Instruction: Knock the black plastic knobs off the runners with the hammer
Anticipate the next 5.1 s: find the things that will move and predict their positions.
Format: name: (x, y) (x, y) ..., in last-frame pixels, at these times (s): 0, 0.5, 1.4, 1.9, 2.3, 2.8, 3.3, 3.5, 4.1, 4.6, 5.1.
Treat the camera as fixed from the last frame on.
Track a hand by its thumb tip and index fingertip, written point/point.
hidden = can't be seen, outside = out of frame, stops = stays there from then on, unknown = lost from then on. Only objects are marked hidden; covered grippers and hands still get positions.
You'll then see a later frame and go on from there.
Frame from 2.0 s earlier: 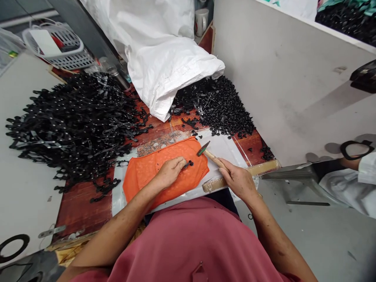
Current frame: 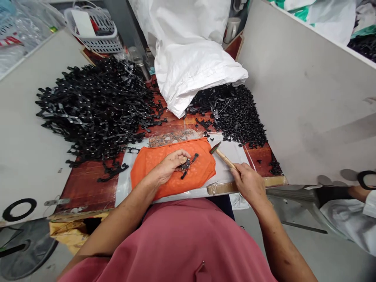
black plastic runner: (186, 165) (184, 165) (155, 156) (127, 154) stops
handful of black plastic knobs: hidden hidden (249, 114) (181, 149) (156, 169) (164, 165) (163, 166) (166, 160) (165, 168) (165, 167) (171, 167)
left hand: (193, 161)/(191, 161) (187, 165)/(185, 167) (157, 153)/(158, 154) (159, 177)/(162, 176) (151, 177)/(148, 167) (153, 178)/(155, 168) (157, 180)/(152, 166) (166, 189)/(167, 172) (159, 164)/(165, 157) (160, 155)/(162, 157) (165, 158)/(165, 160)
right hand: (236, 172)/(234, 170) (245, 155)/(254, 143) (246, 112)/(249, 114) (178, 155)/(178, 153) (159, 177)/(155, 165) (182, 174)/(179, 156) (181, 178)/(178, 160) (178, 193)/(169, 176) (177, 172)/(169, 163) (171, 151)/(173, 153) (176, 153)/(175, 156)

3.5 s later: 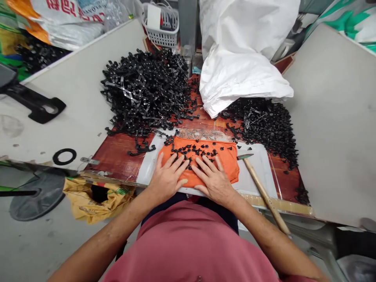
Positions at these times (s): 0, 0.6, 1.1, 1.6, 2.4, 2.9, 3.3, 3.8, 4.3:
handful of black plastic knobs: (194, 153) (192, 160) (191, 160) (196, 161) (192, 155) (186, 156) (185, 157) (184, 156) (179, 156)
left hand: (188, 180)/(192, 164) (188, 154)/(193, 150) (190, 146)/(190, 149) (194, 151)/(192, 153) (188, 158)/(188, 161) (179, 161)/(180, 163) (180, 170)/(179, 169) (180, 169)/(179, 172) (174, 165)/(172, 167)
right hand: (197, 188)/(194, 169) (202, 167)/(196, 157) (200, 146)/(200, 149) (205, 149)/(203, 152) (197, 165)/(197, 168) unknown

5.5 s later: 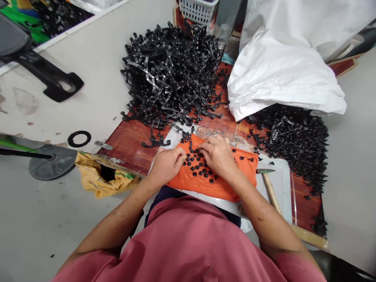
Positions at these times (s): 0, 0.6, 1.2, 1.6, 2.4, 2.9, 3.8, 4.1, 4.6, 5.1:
handful of black plastic knobs: (199, 165) (209, 166) (201, 163) (202, 165) (203, 163) (208, 165) (205, 167) (210, 163) (215, 161) (211, 161)
left hand: (187, 159)/(187, 162) (196, 156)/(195, 161) (196, 142)/(195, 146) (200, 148)/(198, 152) (199, 150)/(197, 153) (200, 158)/(197, 162) (192, 158)/(191, 160) (200, 159)/(197, 161) (205, 173)/(203, 173) (198, 176)/(196, 176)
right hand: (203, 152)/(201, 152) (208, 139)/(205, 142) (205, 152)/(206, 155) (207, 151)/(207, 155) (212, 155)/(212, 158) (207, 145)/(205, 147) (202, 147)/(199, 150) (223, 149)/(219, 149) (223, 180)/(221, 178) (232, 177)/(229, 177)

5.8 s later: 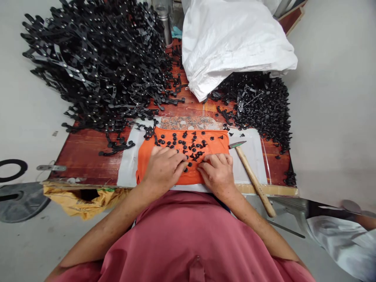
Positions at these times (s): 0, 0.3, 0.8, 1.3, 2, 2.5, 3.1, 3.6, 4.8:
handful of black plastic knobs: (189, 147) (189, 147) (191, 147) (190, 149) (188, 147) (187, 154) (184, 152) (185, 157) (188, 155)
left hand: (188, 164)/(185, 165) (196, 160)/(195, 162) (194, 157)/(191, 162) (191, 158)/(190, 161) (190, 162)/(187, 167) (185, 151)/(181, 156) (179, 157)/(179, 158) (179, 145)/(178, 146) (188, 140)/(190, 143)
right hand: (202, 168)/(202, 169) (215, 167)/(211, 167) (212, 165)/(209, 165) (205, 154)/(204, 157) (203, 158)/(203, 165) (192, 148)/(195, 152) (197, 148)/(198, 151) (190, 132)/(190, 135) (203, 131)/(201, 134)

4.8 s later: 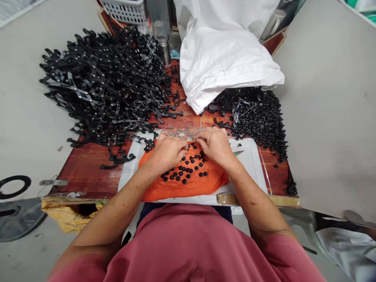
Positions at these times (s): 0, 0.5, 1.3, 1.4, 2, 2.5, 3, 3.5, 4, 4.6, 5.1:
handful of black plastic knobs: (187, 167) (189, 167) (181, 164) (181, 164) (183, 167) (186, 170) (197, 163) (185, 163) (185, 162) (181, 165) (185, 165)
left hand: (186, 152)/(188, 155) (191, 154)/(189, 158) (193, 141)/(193, 145) (193, 143)/(195, 146) (195, 148)/(194, 150) (200, 160)/(197, 161) (202, 161)/(199, 163) (172, 157)/(172, 161) (173, 159)/(173, 162) (190, 146)/(191, 148) (180, 157)/(180, 157)
right hand: (201, 143)/(199, 145) (202, 158)/(202, 160) (212, 155)/(208, 156) (210, 156)/(205, 157) (208, 159)/(205, 159) (206, 160)/(205, 161) (211, 158)/(210, 161) (211, 160)/(210, 163) (212, 162)/(209, 164) (207, 166)/(208, 169) (196, 146)/(196, 146)

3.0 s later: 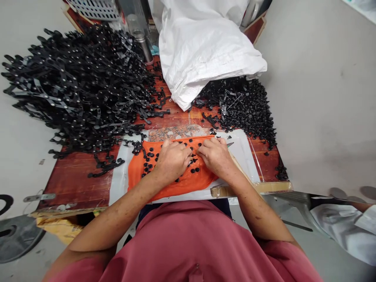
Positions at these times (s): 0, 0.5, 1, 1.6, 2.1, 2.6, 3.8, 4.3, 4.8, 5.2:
handful of black plastic knobs: (189, 160) (176, 161) (175, 161) (171, 164) (176, 163) (173, 160) (175, 160) (170, 162) (167, 164) (167, 164)
left hand: (192, 157)/(190, 160) (160, 157)/(161, 161) (162, 159)/(163, 161) (179, 144)/(181, 145) (169, 156)/(170, 155) (171, 166)/(170, 168) (163, 169)/(164, 168) (140, 171)/(142, 172) (129, 165)/(133, 161) (139, 141)/(138, 142)
right hand: (202, 153)/(201, 156) (202, 155)/(201, 158) (203, 158)/(200, 159) (198, 162)/(200, 165) (185, 143)/(186, 142) (185, 155)/(185, 156) (214, 146)/(210, 146) (207, 167)/(204, 166) (198, 173)/(197, 173) (204, 173)/(199, 170)

